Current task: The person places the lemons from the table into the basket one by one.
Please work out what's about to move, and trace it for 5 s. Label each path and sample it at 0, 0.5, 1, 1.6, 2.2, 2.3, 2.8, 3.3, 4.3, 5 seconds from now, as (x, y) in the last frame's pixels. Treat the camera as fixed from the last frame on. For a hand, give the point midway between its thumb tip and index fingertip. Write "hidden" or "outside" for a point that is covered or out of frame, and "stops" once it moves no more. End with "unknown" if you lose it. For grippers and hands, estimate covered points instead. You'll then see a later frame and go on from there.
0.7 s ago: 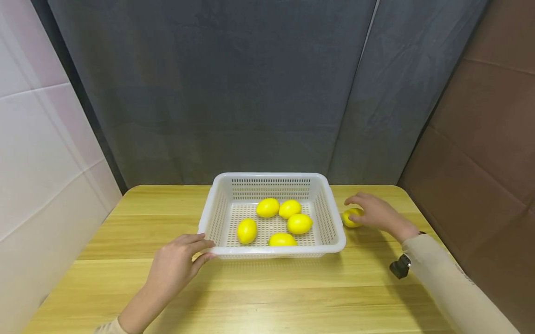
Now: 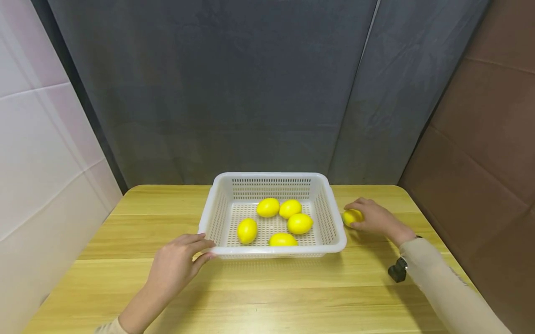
yellow lemon: (353, 218) (352, 219) (352, 220) (352, 220) (354, 218) (355, 217) (357, 213) (361, 209) (361, 202) (362, 199)
right hand: (334, 216) (334, 217) (335, 219) (335, 219) (335, 217) (336, 216) (339, 212) (342, 208) (343, 202) (343, 199)

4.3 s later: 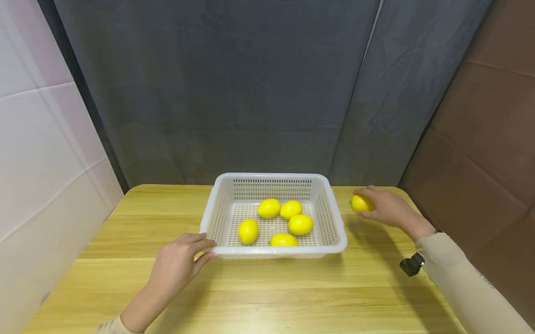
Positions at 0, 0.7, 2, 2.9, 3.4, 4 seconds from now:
yellow lemon: (362, 203) (362, 200) (361, 198) (355, 195) (354, 194) (346, 192)
right hand: (344, 203) (344, 200) (342, 198) (337, 195) (334, 194) (327, 193)

